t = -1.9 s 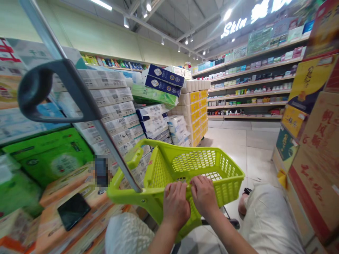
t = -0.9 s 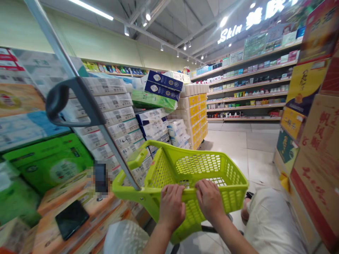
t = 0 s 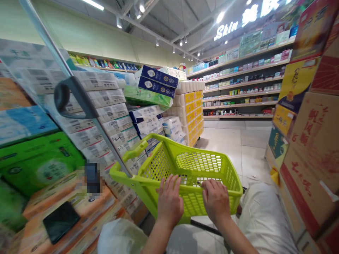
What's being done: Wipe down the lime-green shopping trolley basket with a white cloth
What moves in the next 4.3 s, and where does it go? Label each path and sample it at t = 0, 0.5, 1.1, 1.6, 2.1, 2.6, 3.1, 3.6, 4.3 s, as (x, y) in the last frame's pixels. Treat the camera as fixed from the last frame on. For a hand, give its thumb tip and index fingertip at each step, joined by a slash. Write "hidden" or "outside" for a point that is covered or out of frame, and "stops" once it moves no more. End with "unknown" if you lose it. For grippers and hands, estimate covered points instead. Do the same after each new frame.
lime-green shopping trolley: (180, 175) (178, 174) (176, 172) (175, 173) (174, 172) (175, 173) (179, 172) (184, 171) (184, 169)
left hand: (177, 197)/(183, 179) (189, 203)/(194, 183) (185, 204)/(191, 186) (182, 205)/(189, 189) (180, 205)/(188, 190) (183, 198)/(187, 195) (176, 191)/(179, 190) (206, 232)/(207, 212) (199, 227)/(199, 218)
right hand: (206, 187)/(202, 189) (211, 191)/(206, 188) (205, 196)/(200, 191) (212, 204)/(206, 198) (202, 201)/(197, 193) (207, 214)/(199, 204) (204, 225)/(193, 211) (210, 209)/(203, 202) (209, 208)/(204, 208)

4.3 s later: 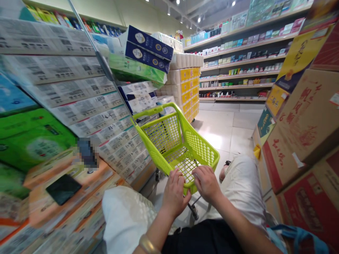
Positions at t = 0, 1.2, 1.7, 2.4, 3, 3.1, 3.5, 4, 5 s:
right hand: (197, 176)/(192, 176) (200, 171)/(197, 172) (200, 170)/(197, 171) (190, 179)/(187, 181) (188, 182)/(184, 183) (190, 181)/(186, 182) (188, 182)/(184, 183) (189, 180)/(186, 182) (193, 178)/(190, 180)

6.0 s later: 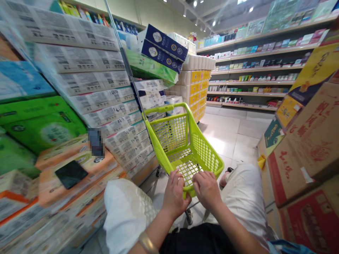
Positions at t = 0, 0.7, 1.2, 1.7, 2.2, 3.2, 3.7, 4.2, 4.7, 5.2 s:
left hand: (185, 193)/(187, 187) (178, 197)/(181, 191) (163, 188)/(169, 177) (176, 191)/(183, 173) (181, 193)/(185, 188) (173, 192)/(176, 190) (172, 193)/(175, 190) (172, 193)/(174, 192) stops
right hand: (197, 180)/(195, 183) (202, 183)/(200, 186) (200, 186)/(196, 188) (185, 188)/(179, 187) (190, 184)/(185, 185) (186, 185)/(180, 185) (186, 185)/(180, 185) (185, 187)/(179, 188) (186, 187)/(179, 187) (184, 189)/(178, 189)

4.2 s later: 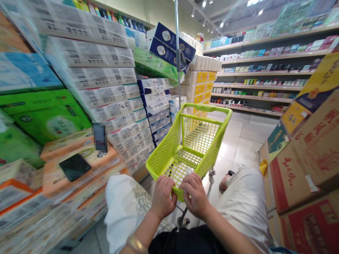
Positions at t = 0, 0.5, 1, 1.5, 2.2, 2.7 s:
white cloth: (189, 171) (192, 171) (189, 173) (190, 172) (196, 164) hidden
right hand: (187, 187)/(181, 187) (188, 187)/(182, 186) (186, 189)/(180, 188) (186, 186)/(180, 186) (191, 178)/(185, 177) (195, 170)/(190, 169)

